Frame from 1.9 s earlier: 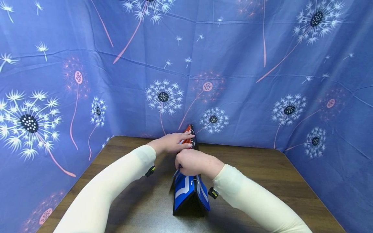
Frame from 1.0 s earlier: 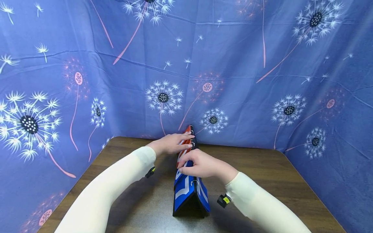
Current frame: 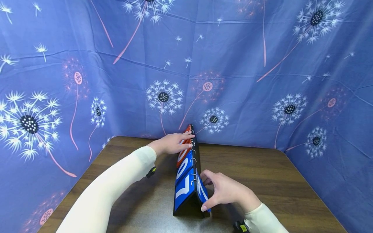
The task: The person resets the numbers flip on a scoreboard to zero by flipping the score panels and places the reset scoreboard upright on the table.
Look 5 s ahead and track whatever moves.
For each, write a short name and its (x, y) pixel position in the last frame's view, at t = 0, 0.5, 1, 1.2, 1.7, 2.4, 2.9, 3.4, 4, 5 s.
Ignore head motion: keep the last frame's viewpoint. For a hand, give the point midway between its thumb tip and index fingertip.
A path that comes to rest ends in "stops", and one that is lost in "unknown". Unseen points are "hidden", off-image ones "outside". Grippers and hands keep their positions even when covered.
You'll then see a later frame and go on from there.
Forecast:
blue score card 7/6: (203, 192) (204, 193) (204, 192) (205, 191) (208, 188) (217, 178) (216, 171) (207, 164) (174, 169) (180, 197)
right hand: (203, 194) (205, 194) (207, 195) (208, 195) (214, 193) (226, 179) (231, 164) (216, 156) (183, 179) (184, 202)

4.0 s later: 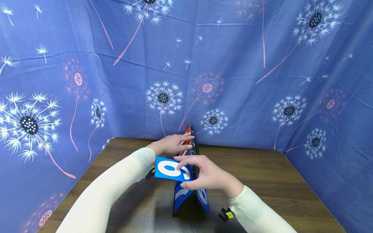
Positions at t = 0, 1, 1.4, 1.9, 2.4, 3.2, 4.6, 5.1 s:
blue score card 7/6: (173, 170) (179, 198) (183, 193) stops
blue score card 6/5: (203, 198) (203, 198) (203, 198) (203, 194) (203, 193) (205, 191) (216, 173) (205, 166)
right hand: (183, 180) (184, 204) (180, 194) (204, 188) (203, 194) (209, 194) (229, 166) (211, 157)

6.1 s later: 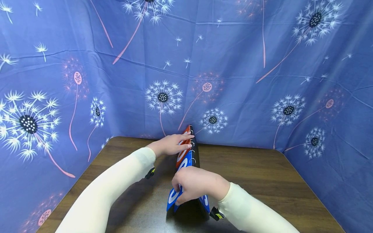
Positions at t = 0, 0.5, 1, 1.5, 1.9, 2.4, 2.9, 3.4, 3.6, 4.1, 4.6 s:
blue score card 6/5: (174, 197) (178, 199) (182, 193) stops
blue score card 5/4: (205, 202) (205, 202) (205, 202) (203, 193) (203, 193) (202, 191) (211, 186) (217, 174) (215, 170) (188, 165) (168, 188)
right hand: (179, 201) (178, 205) (200, 179) (201, 190) (202, 192) (204, 193) (214, 187) (228, 174) (225, 167) (187, 160) (173, 195)

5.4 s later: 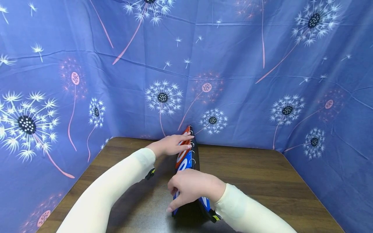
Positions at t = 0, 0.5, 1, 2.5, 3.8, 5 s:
blue score card 5/4: (176, 199) (185, 193) stops
blue score card 4/3: (205, 203) (205, 203) (205, 192) (202, 189) (212, 188) (214, 171)
right hand: (174, 205) (202, 175) (201, 187) (204, 191) (213, 189) (231, 163)

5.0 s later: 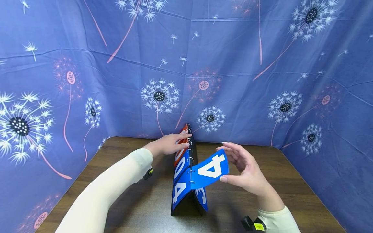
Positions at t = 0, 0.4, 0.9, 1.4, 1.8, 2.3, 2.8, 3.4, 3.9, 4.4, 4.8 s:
blue score card 4/3: (210, 170) (196, 166) (166, 183) (174, 198) (179, 195) stops
blue score card 3/2: (200, 196) (200, 196) (200, 196) (200, 196) (200, 196) (200, 192) (201, 193) (211, 185) (213, 171) (181, 165) (168, 182)
right hand: (227, 162) (203, 161) (174, 190) (177, 203) (188, 179) (200, 190) (202, 194) (216, 189) (220, 166) (181, 163) (170, 187)

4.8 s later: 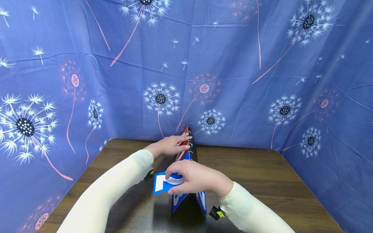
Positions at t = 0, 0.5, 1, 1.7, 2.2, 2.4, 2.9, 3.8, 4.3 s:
blue score card 3/2: (169, 183) (175, 201) (177, 200) (181, 192) stops
blue score card 2/1: (202, 200) (202, 200) (201, 197) (199, 194) (199, 193) (198, 190) (201, 192) (209, 184) (215, 176)
right hand: (171, 188) (176, 203) (179, 211) (200, 193) (202, 195) (203, 195) (203, 193) (217, 188) (227, 172)

